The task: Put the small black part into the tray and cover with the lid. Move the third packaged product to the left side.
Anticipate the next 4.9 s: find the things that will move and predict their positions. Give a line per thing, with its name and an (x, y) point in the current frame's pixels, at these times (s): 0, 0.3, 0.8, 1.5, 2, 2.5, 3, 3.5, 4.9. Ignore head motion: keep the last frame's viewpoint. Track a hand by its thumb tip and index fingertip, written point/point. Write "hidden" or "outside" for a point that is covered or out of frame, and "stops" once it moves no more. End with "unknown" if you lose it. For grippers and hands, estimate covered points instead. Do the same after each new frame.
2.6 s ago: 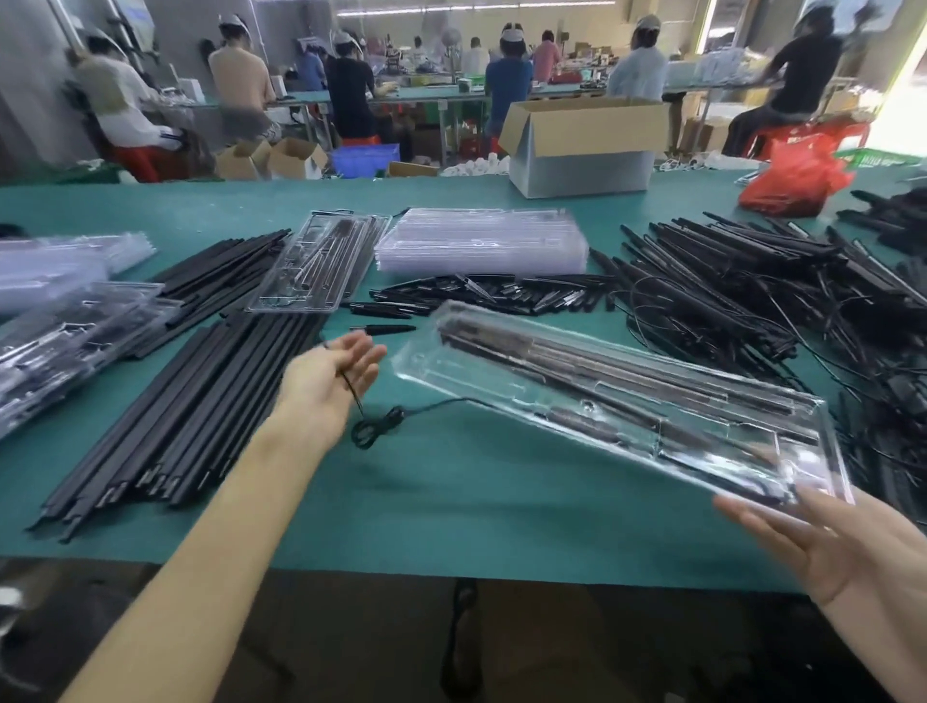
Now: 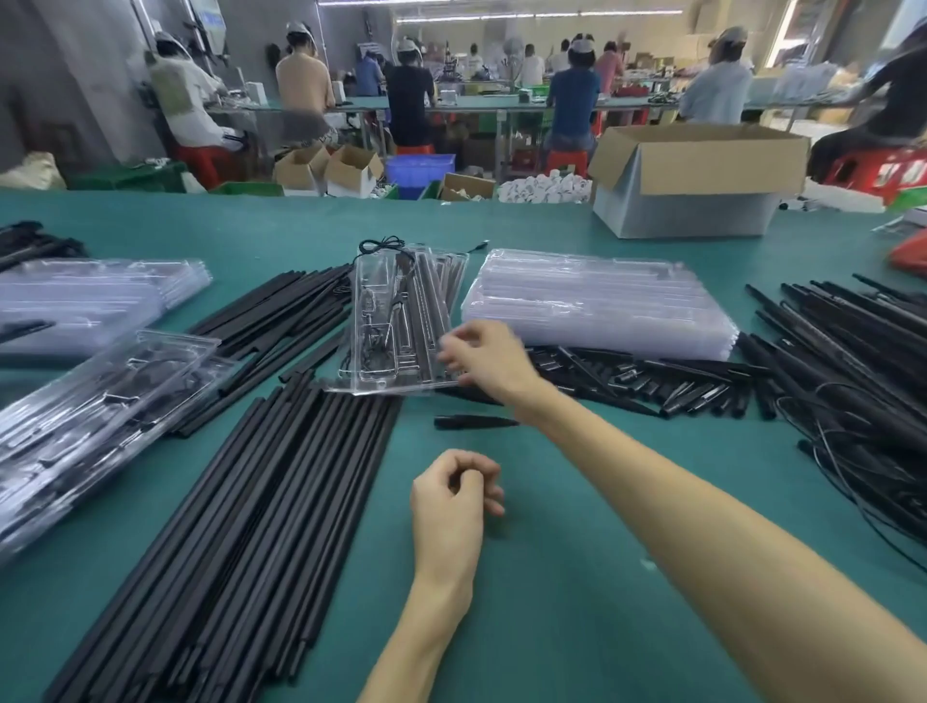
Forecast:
clear plastic clamshell tray: hidden hidden hidden (593, 294) (589, 287) (619, 223) (675, 411) (707, 636) (678, 689)
left hand: (466, 485)/(489, 477) (463, 485)/(489, 479) (466, 485)/(493, 481) (466, 486)/(495, 479) (468, 486)/(498, 483) (467, 484)/(497, 482) (456, 449)/(484, 452) (489, 477)/(465, 438) (683, 601)/(649, 507)
right hand: (444, 341)/(443, 349) (600, 328)/(607, 321) (607, 319)/(608, 318) (644, 291)/(626, 285) (637, 304)/(620, 311) (659, 249)/(641, 247) (735, 468)/(692, 389) outside/(752, 685) (720, 609)/(716, 525)

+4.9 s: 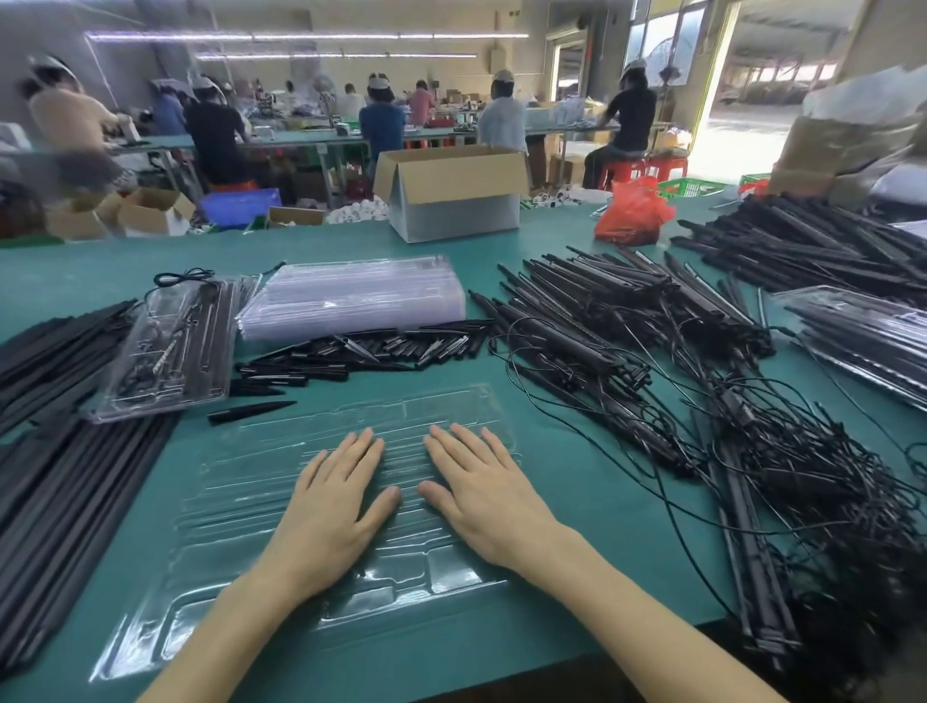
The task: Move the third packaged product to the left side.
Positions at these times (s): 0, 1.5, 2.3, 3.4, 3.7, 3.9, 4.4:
long black rod: hidden (98, 506) (348, 498) (347, 498) (349, 498) (355, 492) (332, 421)
left hand: (397, 485)/(383, 431) (122, 495)/(111, 527) (332, 506)/(340, 494) (346, 498)/(338, 492) (342, 494)/(344, 480) (332, 486)/(332, 478) (321, 414)/(337, 420)
right hand: (422, 481)/(427, 428) (424, 477)/(425, 427) (436, 475)/(447, 445) (439, 476)/(452, 476) (435, 482)/(442, 474) (444, 471)/(452, 475) (432, 464)/(441, 465)

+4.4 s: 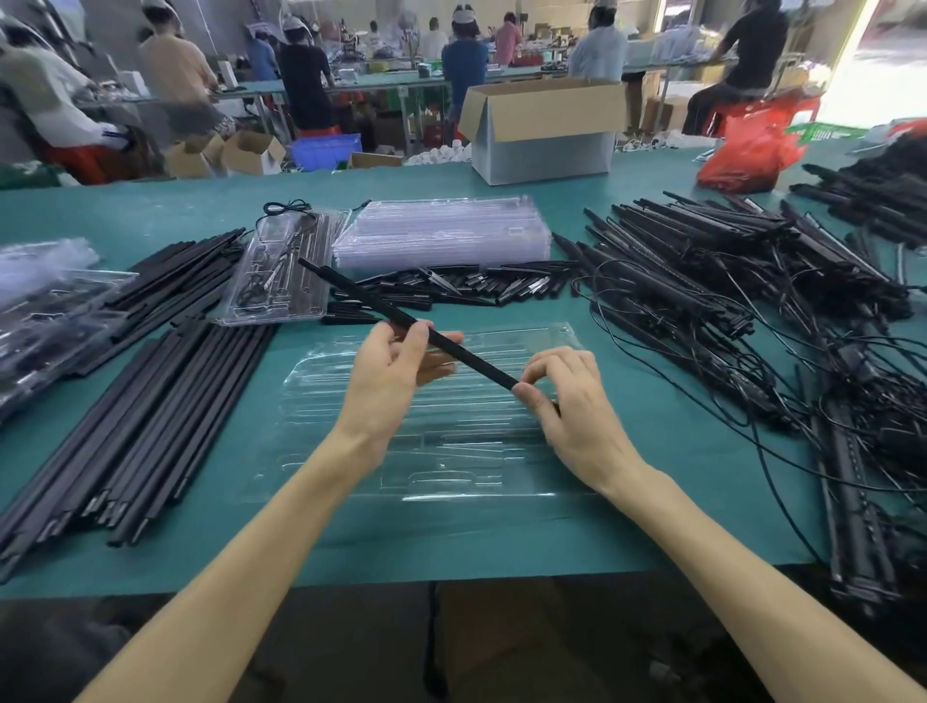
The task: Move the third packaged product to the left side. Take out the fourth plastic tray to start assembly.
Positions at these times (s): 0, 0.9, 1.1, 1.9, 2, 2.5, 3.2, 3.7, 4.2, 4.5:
long black rod: (427, 335) (437, 411) (435, 413) (435, 411) (434, 407) (441, 398) stops
small black pointed spike: hidden hidden hidden hidden hidden hidden (480, 284) (514, 365) (486, 428) (487, 429)
left hand: (419, 326)/(431, 334) (468, 405)/(478, 402) (475, 410)/(480, 403) (467, 401)/(471, 399) (467, 397)/(471, 395) (468, 386)/(468, 383) (466, 383)/(469, 383) (464, 380)/(467, 380) (470, 386)/(469, 387) (470, 386)/(470, 388)
right hand: (517, 386)/(524, 389) (527, 394)/(526, 387) (521, 398)/(522, 396) (523, 396)/(522, 395) (519, 389)/(516, 387) (468, 300)/(481, 290) (469, 283)/(470, 287) (506, 347)/(506, 346) (496, 420)/(487, 417) (495, 421)/(489, 420)

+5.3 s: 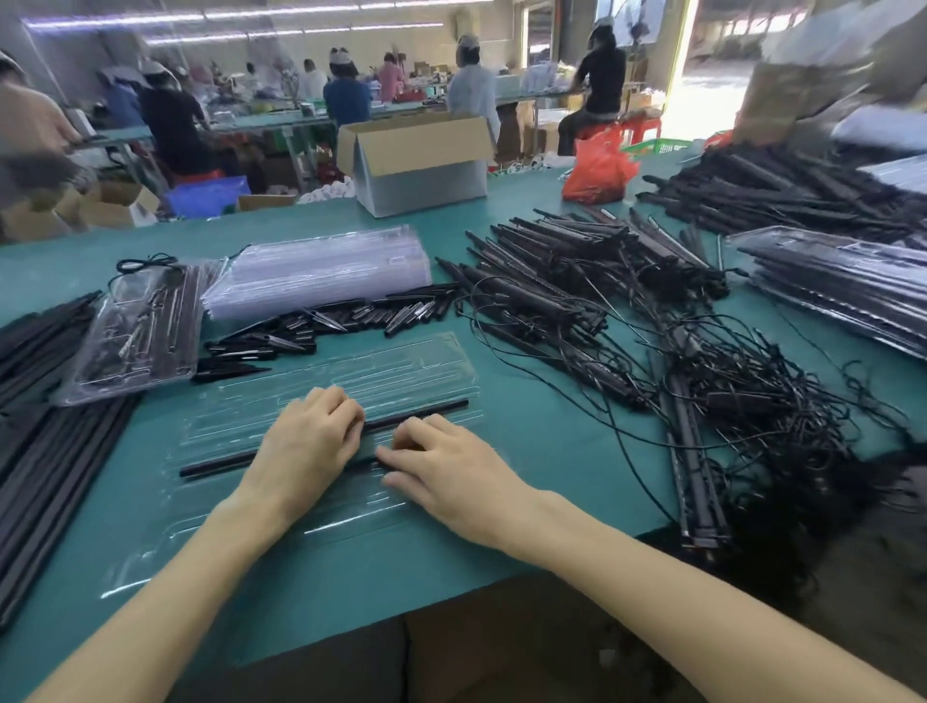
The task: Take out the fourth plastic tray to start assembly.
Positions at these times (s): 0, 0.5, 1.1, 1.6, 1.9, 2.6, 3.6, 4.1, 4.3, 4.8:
black LED light bar with cord: hidden hidden hidden (610, 223) (622, 192) (554, 189) (398, 351) (459, 407) (456, 384) (455, 388)
left hand: (357, 430)/(354, 427) (486, 358)/(488, 355) (513, 362)/(504, 335) (511, 368)/(504, 343) (507, 371)/(501, 347) (505, 347)/(512, 342) (432, 344)/(433, 343) (512, 385)/(510, 414) (501, 379)/(497, 396) (495, 374)/(497, 390)
right hand: (385, 469)/(387, 451) (501, 399)/(487, 389) (587, 223)/(605, 211) (610, 224)/(626, 222) (639, 175)/(650, 188) (596, 184)/(602, 175) (609, 395)/(567, 364) (531, 388)/(514, 352) (538, 374)/(542, 343) (635, 370)/(655, 362)

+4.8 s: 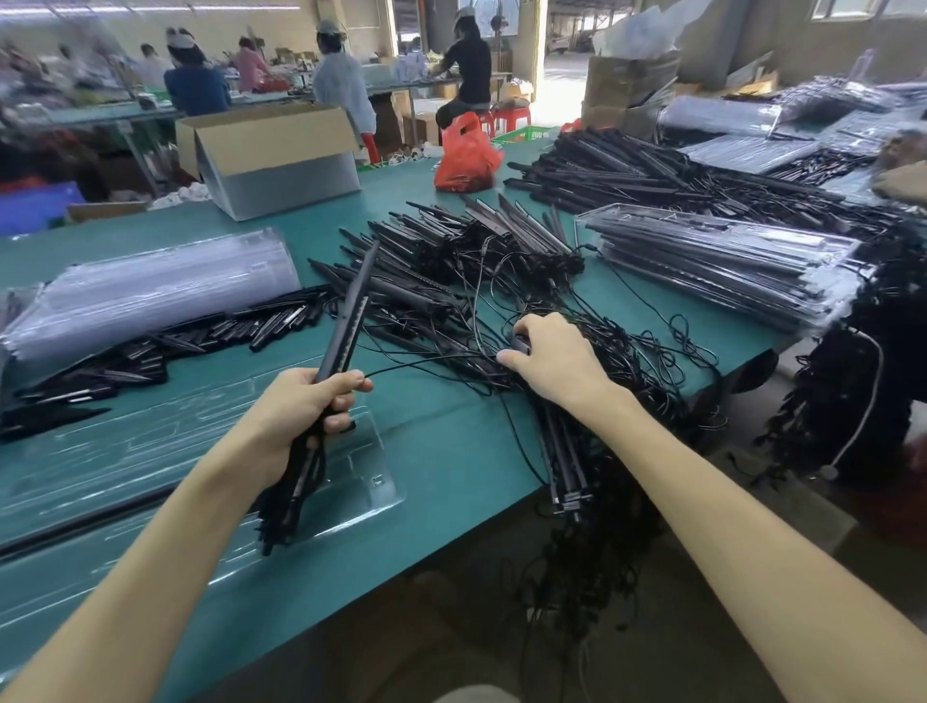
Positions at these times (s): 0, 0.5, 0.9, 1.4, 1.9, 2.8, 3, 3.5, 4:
black LED light bar with cord: (324, 394) (337, 407) (329, 393) (345, 418) (352, 414) (342, 424) stops
left hand: (365, 373)/(371, 388) (379, 391)/(375, 410) (363, 367)/(365, 386) (375, 397)/(357, 385) (494, 346)/(492, 332) (509, 313)/(509, 319) (495, 311)/(495, 320) (497, 314)/(500, 318) (499, 349)/(513, 339)
right hand: (499, 348)/(518, 338) (540, 310)/(532, 302) (532, 310)/(537, 301) (539, 322)/(535, 315) (552, 321)/(543, 317) (566, 308)/(561, 301) (589, 299)/(584, 292) (546, 333)/(538, 327) (539, 330)/(537, 324)

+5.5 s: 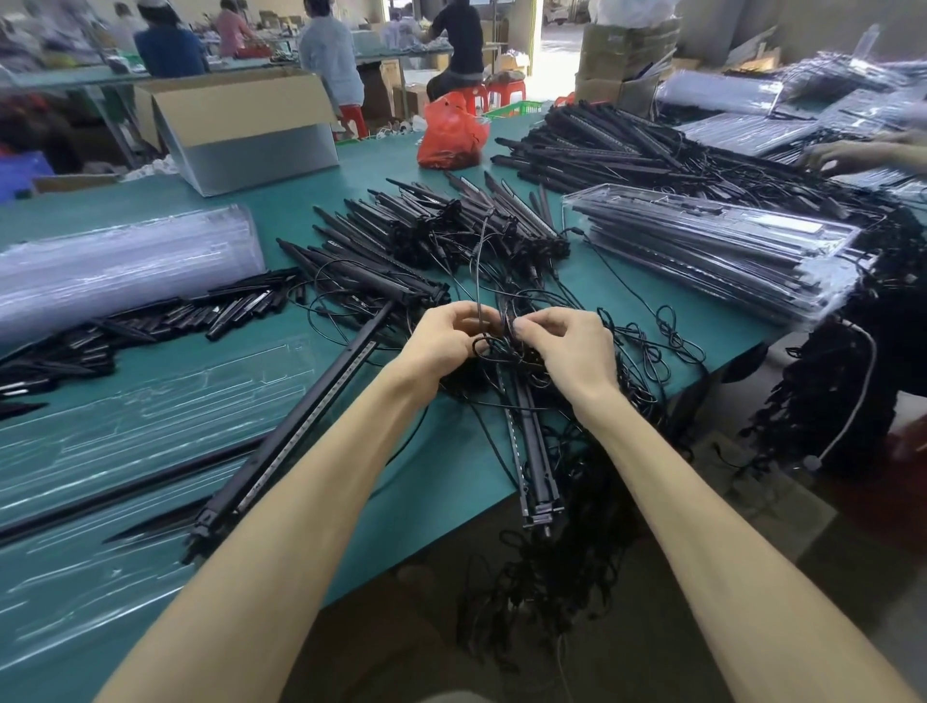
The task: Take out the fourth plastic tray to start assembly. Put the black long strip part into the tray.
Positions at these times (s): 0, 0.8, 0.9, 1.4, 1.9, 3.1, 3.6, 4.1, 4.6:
black LED light bar with cord: (297, 426) (295, 425) (297, 423) (306, 407) (300, 424) (303, 420) (300, 413) (306, 414) (312, 415)
left hand: (469, 347)/(500, 325) (418, 309)/(447, 295) (421, 310)/(447, 297) (475, 338)/(479, 329) (440, 313)/(466, 311) (355, 307)/(363, 307) (463, 322)/(463, 320) (379, 286)/(404, 284) (326, 305)/(341, 308)

